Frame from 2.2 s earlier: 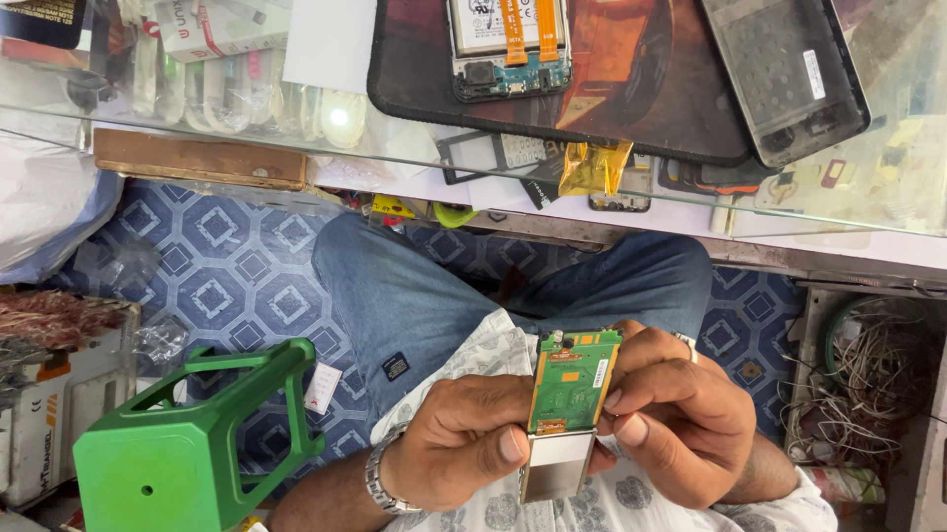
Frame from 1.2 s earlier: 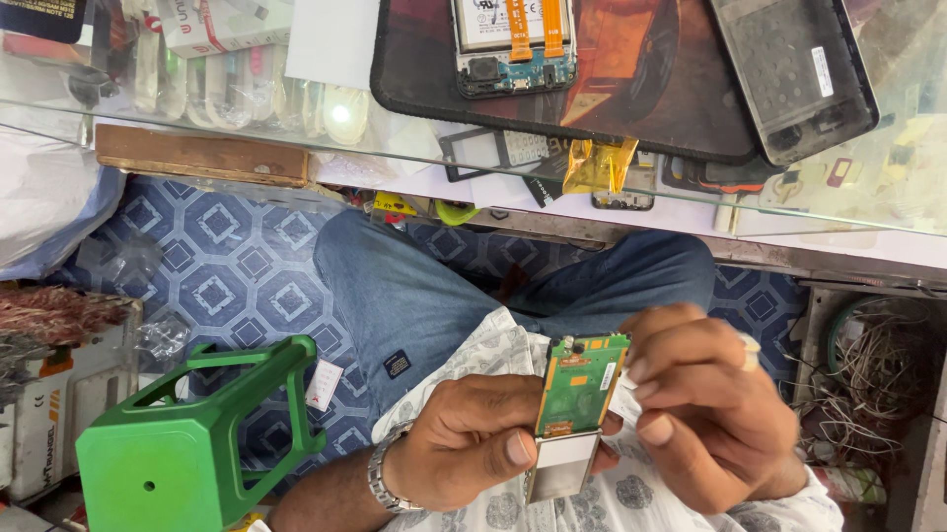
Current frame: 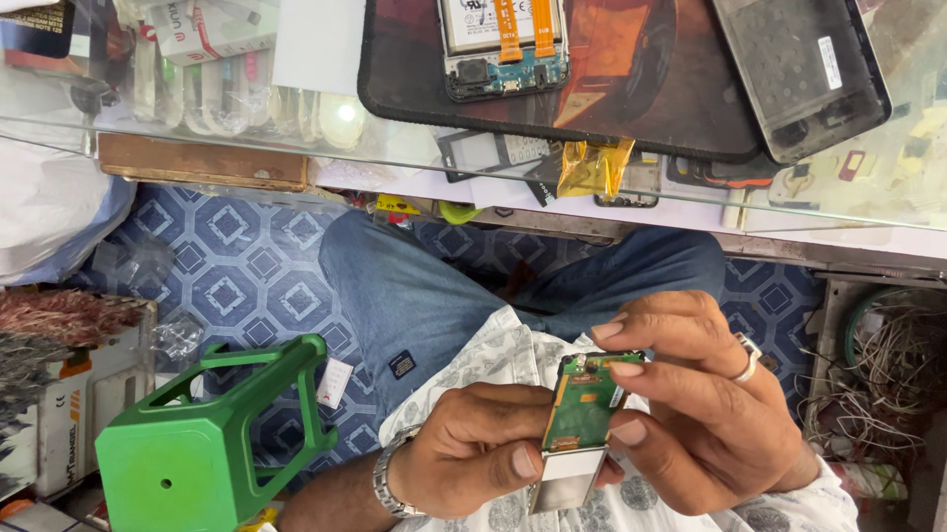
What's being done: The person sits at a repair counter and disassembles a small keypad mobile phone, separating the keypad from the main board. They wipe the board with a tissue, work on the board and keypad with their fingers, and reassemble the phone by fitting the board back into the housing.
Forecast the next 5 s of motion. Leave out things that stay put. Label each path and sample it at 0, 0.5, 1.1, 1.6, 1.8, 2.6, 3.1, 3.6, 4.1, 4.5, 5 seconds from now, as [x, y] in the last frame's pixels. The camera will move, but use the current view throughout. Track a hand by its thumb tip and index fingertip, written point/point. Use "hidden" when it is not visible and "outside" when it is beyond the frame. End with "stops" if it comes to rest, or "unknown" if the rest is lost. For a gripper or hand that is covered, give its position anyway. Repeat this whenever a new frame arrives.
green keypad phone board with screen: [580, 433] [562, 415] [556, 409] [562, 392] [571, 397] [538, 356] [510, 329] [481, 320] [463, 324] [463, 321] [474, 327]
black phone battery: [546, 176] [546, 176] [546, 176] [546, 176] [546, 176] [546, 176] [546, 176] [546, 176] [548, 171] [562, 195] [564, 306]
left hand: [529, 462]/[600, 434] [508, 445]/[575, 409] [502, 441]/[570, 408] [513, 434]/[580, 379] [518, 432]/[585, 379] [502, 377]/[546, 347] [497, 340]/[492, 302] [483, 346]/[475, 317] [461, 348]/[468, 328] [459, 346]/[467, 318] [465, 335]/[485, 316]
right hand: [615, 416]/[623, 365] [606, 420]/[601, 380] [528, 504]/[582, 424] [627, 474]/[601, 404] [643, 363]/[620, 350] [577, 338]/[564, 315] [530, 325]/[526, 317] [515, 288]/[517, 280] [527, 193]/[573, 157] [549, 219]/[576, 185] [593, 292]/[575, 299]

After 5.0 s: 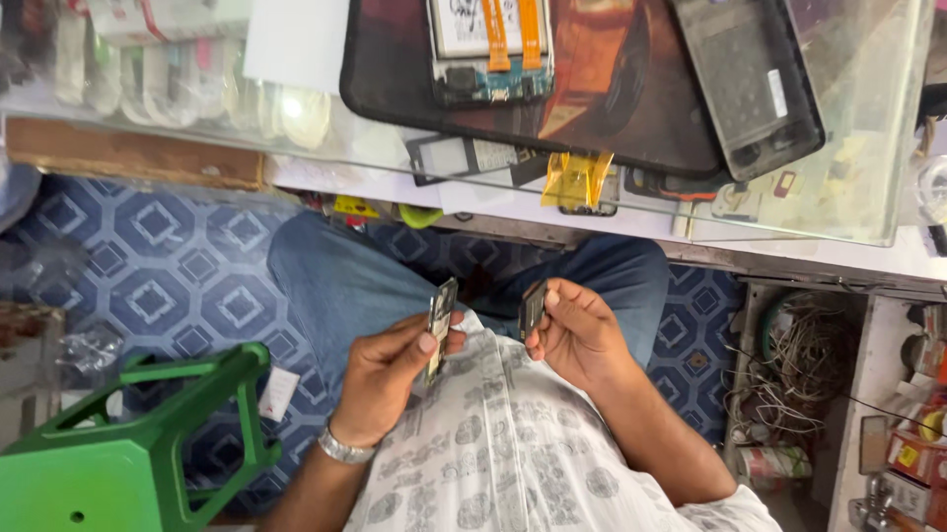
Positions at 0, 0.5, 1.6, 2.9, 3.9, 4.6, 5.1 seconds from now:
green keypad phone board with screen: [440, 331] [459, 312] [457, 287] [469, 286] [474, 289] [479, 293] [483, 293]
black phone battery: [531, 310] [480, 327] [453, 300] [470, 302] [475, 306] stops
left hand: [431, 340]/[450, 320] [432, 315]/[474, 310] [428, 279]/[466, 272] [437, 282]/[481, 271] [443, 286]/[489, 279] stops
right hand: [555, 296]/[538, 302] [512, 325]/[505, 291] [481, 307]/[460, 258] [481, 364]/[482, 254] [482, 362]/[483, 265] [485, 375]/[492, 263] [490, 369]/[494, 261]

